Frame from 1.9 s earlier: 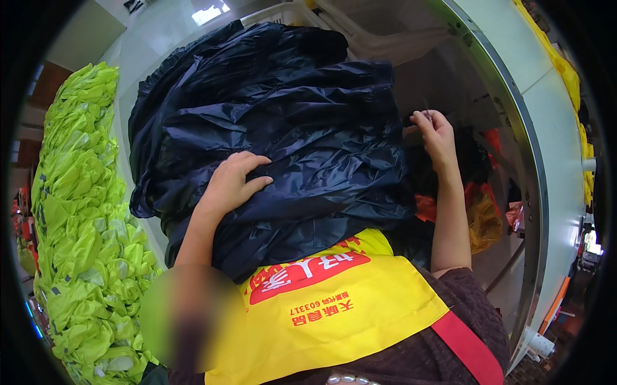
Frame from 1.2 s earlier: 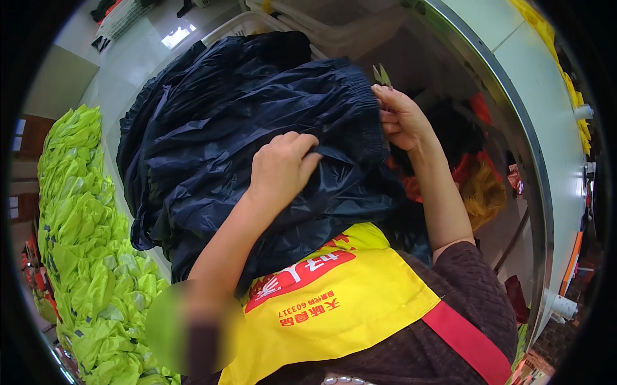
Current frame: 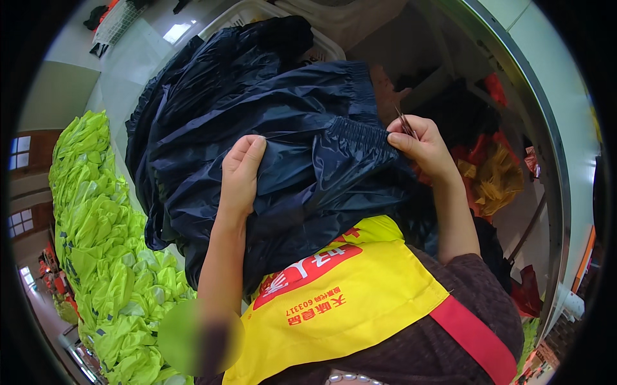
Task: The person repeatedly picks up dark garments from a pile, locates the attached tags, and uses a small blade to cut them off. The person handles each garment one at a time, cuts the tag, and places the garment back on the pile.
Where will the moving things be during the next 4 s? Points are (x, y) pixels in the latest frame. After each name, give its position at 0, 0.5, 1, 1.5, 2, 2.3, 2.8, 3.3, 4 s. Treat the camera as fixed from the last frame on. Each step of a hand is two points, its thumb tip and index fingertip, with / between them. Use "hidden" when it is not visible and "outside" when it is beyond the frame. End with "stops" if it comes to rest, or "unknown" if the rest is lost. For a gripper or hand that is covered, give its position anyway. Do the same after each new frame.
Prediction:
small metal thread snips: (406, 124) (410, 144) (439, 140) (438, 152) (338, 50) (346, 77) (382, 98) (400, 97) (393, 64)
navy elastic-waist rain trousers: (280, 154) (290, 155) (285, 167) (276, 183) (269, 171) (266, 169) (265, 190) (275, 188) (277, 217)
left hand: (260, 140)/(270, 144) (325, 216)/(329, 209) (307, 250)/(278, 199) (271, 220)/(264, 214) (287, 256)/(284, 250) (181, 146)/(174, 132) (184, 258)/(178, 253) (174, 268)/(171, 263) (270, 234)/(261, 190)
right hand: (389, 136)/(387, 139) (392, 158)/(384, 156) (420, 148)/(418, 139) (424, 168)/(419, 149) (331, 59)/(337, 59) (332, 87)/(342, 77) (363, 114)/(369, 105) (380, 114)/(387, 108) (376, 69)/(371, 64)

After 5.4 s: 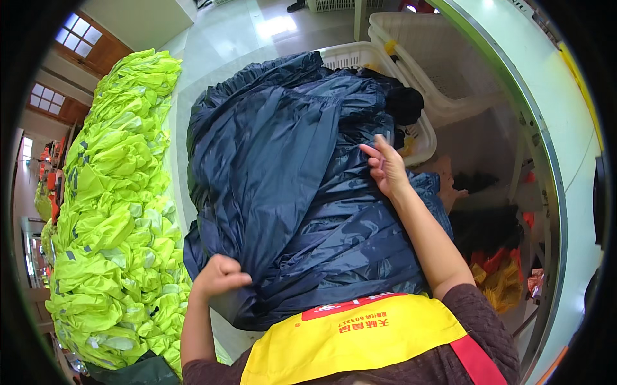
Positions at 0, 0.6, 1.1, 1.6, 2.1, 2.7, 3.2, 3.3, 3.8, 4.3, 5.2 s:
small metal thread snips: hidden hidden (402, 201) (416, 154) (372, 164) (361, 159) (345, 153) (342, 165) (352, 171) (377, 194) (388, 210)
navy elastic-waist rain trousers: (270, 168) (301, 182) (317, 206) (303, 204) (297, 215) (286, 222) (292, 223) (292, 223) (283, 218) (290, 220) (299, 220)
left hand: (249, 281)/(223, 280) (269, 148)/(273, 149) (328, 194)/(321, 156) (246, 188)/(253, 175) (302, 234)/(311, 217) (335, 197)/(330, 185) (374, 245)/(370, 233) (376, 239)/(370, 230) (369, 224)/(364, 209) (374, 226)/(365, 217) (366, 233)/(367, 224)
right hand: (378, 135)/(374, 144) (364, 217)/(355, 196) (388, 218)/(378, 211) (400, 185)/(393, 162) (361, 183)/(352, 160) (352, 165)/(357, 152) (330, 166)/(348, 162) (325, 177)/(340, 177) (345, 187)/(338, 194) (357, 212)/(346, 203) (393, 221)/(380, 215)

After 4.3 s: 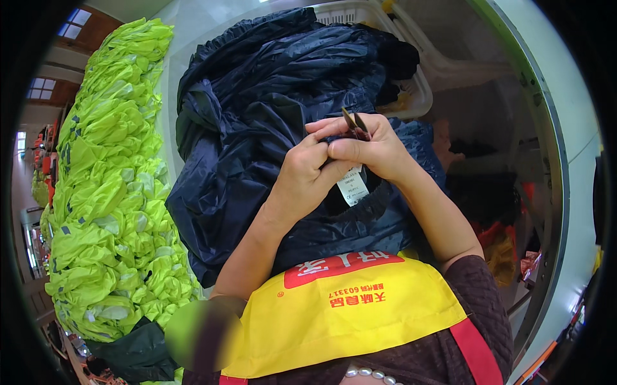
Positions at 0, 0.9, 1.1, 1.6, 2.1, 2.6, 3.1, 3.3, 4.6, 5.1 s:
small metal thread snips: (356, 126) (369, 147) (364, 151) (358, 155) (363, 152) (357, 160) (365, 128) (347, 147) (366, 147) (370, 154)
navy elastic-waist rain trousers: (260, 154) (271, 155) (273, 156) (273, 158) stops
left hand: (354, 163)/(345, 154) (345, 171)/(347, 161) (346, 173)/(348, 164) (350, 177)/(353, 168) (353, 178)/(356, 167) (355, 184)/(359, 173) (353, 186)/(352, 178) (359, 181)/(359, 169) (362, 179)/(359, 171) (350, 176)/(348, 169)
right hand: (332, 144)/(321, 135) (374, 157)/(362, 153) (371, 160)/(357, 156) (364, 165)/(360, 160) (367, 165)/(361, 153) (366, 171)/(361, 160) (367, 145)/(362, 141) (353, 163)/(352, 146) (352, 164)/(358, 155) (401, 139)/(395, 143)

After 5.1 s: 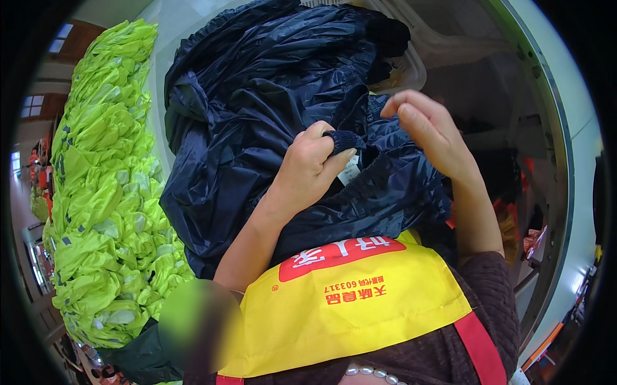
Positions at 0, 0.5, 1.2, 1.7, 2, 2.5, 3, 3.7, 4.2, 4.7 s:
small metal thread snips: (363, 131) (368, 138) (352, 111) (341, 94) (410, 84) (335, 184) (338, 92) (354, 90) (340, 128) (393, 101)
navy elastic-waist rain trousers: (262, 147) (264, 145) (264, 151) (248, 145) (261, 120) (202, 155) (230, 154) (236, 149) (245, 145) (247, 147)
left hand: (343, 155)/(341, 149) (345, 155)/(346, 145) (350, 157)/(348, 151) (338, 170)/(337, 153) (247, 150)/(248, 128) (223, 97)/(256, 84) (296, 113)/(321, 113) (323, 132)/(322, 115) (332, 142)/(330, 119) (330, 136)/(330, 119)
right hand: (395, 112)/(389, 117) (373, 149)/(383, 145) (381, 116)/(391, 134) (336, 119)/(327, 98) (397, 83)/(405, 71) (322, 191)/(325, 183) (311, 128)/(307, 92) (334, 104)/(331, 98) (335, 114)/(334, 106) (385, 121)/(389, 99)

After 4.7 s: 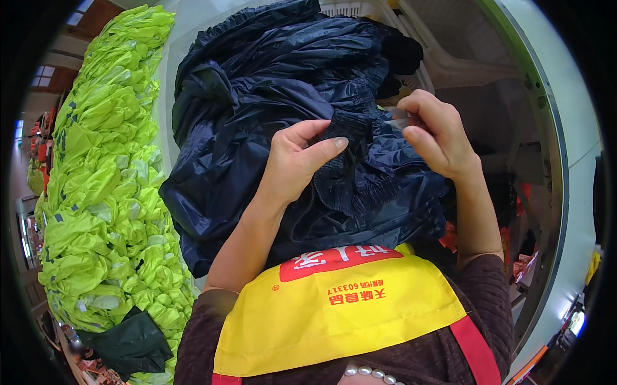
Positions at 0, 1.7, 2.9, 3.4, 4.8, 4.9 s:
small metal thread snips: (405, 118) (404, 94) (401, 159) (401, 148) (378, 171) (402, 159)
navy elastic-waist rain trousers: (258, 146) (269, 141) (271, 135) (265, 139) (300, 148) (300, 142)
left hand: (340, 145)/(342, 128) (357, 157)/(355, 138) (344, 149)/(343, 127) (341, 148)/(339, 127) (291, 88)/(295, 70) (246, 88)/(249, 59)
right hand: (396, 136)/(401, 116) (374, 116)/(374, 125) (370, 161)/(378, 156) (393, 165)/(406, 137) (356, 191)/(384, 162) (376, 176)/(405, 148)

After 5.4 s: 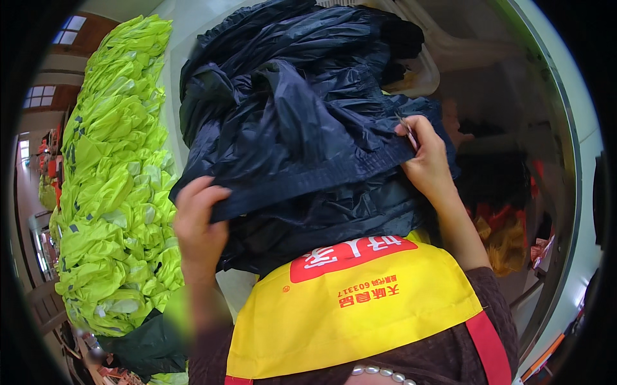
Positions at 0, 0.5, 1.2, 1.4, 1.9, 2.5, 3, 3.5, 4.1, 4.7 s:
small metal thread snips: (409, 133) (438, 119) (426, 140) (429, 138) (468, 121) (472, 133) (475, 131) (478, 129) (484, 130) (508, 134)
navy elastic-waist rain trousers: (289, 140) (284, 149) (288, 161) (295, 154) (306, 154) (334, 152) (344, 133) (337, 137) (335, 133) (366, 143)
left hand: (218, 206)/(220, 191) (208, 244)/(215, 227) (260, 271)/(263, 245) (248, 119)/(254, 75) (304, 193)/(312, 182) (303, 146)/(295, 142) (254, 95)/(256, 102) (253, 100)/(259, 105) (268, 107)/(269, 114) (291, 136)/(294, 76)
right hand: (398, 145)/(404, 128) (435, 129)/(436, 110) (432, 143)/(425, 127) (434, 138)/(426, 124) (464, 123)/(467, 110) (454, 130)/(459, 127) (423, 158)/(440, 112) (455, 133)/(452, 127) (467, 122)/(467, 116) (487, 132)/(483, 130)

